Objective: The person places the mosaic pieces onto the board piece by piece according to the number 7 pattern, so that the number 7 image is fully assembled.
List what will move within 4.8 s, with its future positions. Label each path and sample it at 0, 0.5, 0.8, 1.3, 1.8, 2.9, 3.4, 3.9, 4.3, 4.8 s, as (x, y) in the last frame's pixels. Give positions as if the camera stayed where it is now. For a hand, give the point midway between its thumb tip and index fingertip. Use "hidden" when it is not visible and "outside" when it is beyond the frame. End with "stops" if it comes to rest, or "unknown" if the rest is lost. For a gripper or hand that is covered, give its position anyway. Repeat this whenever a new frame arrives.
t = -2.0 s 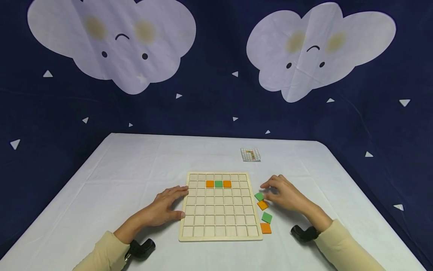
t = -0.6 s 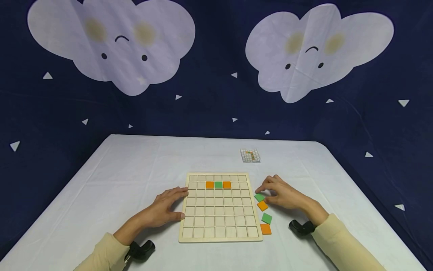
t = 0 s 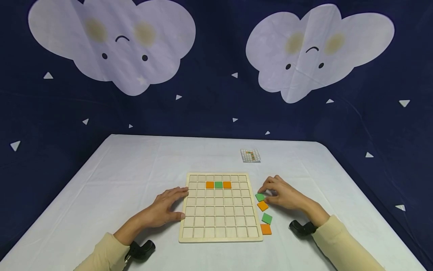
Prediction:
green square mosaic tile: (260, 197) (260, 195) (261, 193) (257, 190) (251, 190) (234, 191) (230, 191) stops
right hand: (262, 198) (263, 196) (263, 193) (260, 191) (254, 192) (236, 192) (232, 191) (229, 192) stops

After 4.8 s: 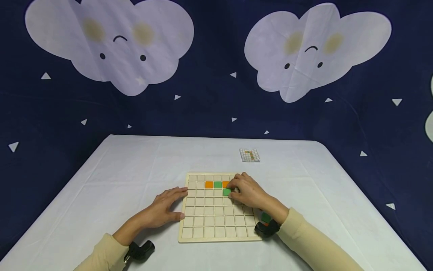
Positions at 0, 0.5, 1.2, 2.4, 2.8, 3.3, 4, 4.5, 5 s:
right hand: (228, 193) (228, 193) (231, 191) (254, 196) (259, 198) (261, 203) (263, 206) stops

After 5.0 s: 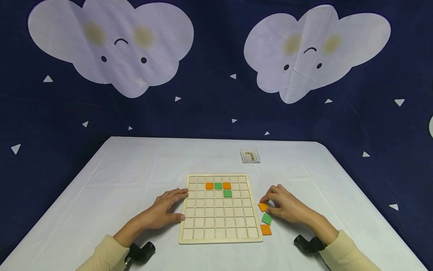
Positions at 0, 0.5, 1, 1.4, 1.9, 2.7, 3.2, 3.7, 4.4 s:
orange square mosaic tile: (263, 207) (264, 207) (264, 205) (261, 203) (254, 199) (238, 200) (232, 202) (230, 202) (227, 202)
right hand: (263, 208) (265, 208) (264, 206) (262, 204) (255, 200) (240, 202) (234, 203) (231, 204) (229, 204)

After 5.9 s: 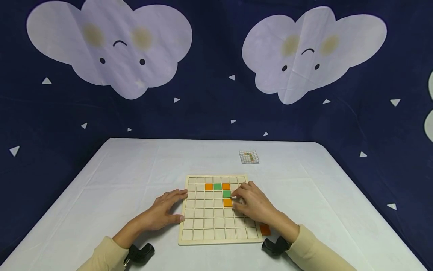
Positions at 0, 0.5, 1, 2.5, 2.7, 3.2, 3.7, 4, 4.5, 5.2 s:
right hand: (233, 202) (242, 202) (252, 204) (265, 220) (266, 220) (266, 221) (267, 222) (269, 222) (270, 222) (268, 218)

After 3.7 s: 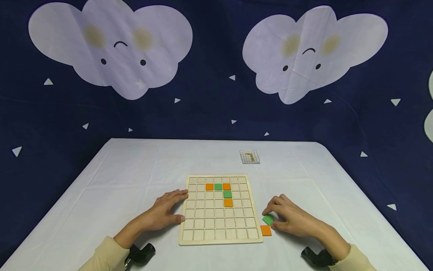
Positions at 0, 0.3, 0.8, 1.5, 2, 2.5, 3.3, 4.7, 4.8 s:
green square mosaic tile: (268, 220) (269, 220) (270, 220) (268, 217) (260, 213) (251, 210) (235, 208) (229, 212) (229, 213)
right hand: (268, 222) (269, 222) (270, 222) (268, 218) (261, 214) (252, 211) (235, 208) (230, 214) (230, 214)

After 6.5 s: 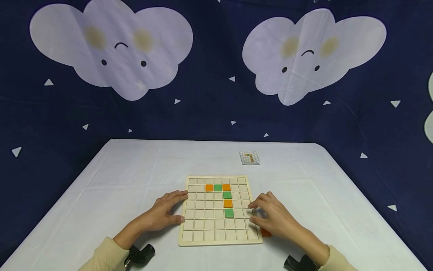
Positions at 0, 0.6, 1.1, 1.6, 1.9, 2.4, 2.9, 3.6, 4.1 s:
orange square mosaic tile: (266, 233) (266, 233) (266, 233) (266, 231) (266, 231) (266, 231) (265, 226) (251, 222) (239, 223)
right hand: (250, 215) (259, 222) (262, 229) (265, 234) (266, 234) (267, 233) (267, 227) (253, 223) (240, 224)

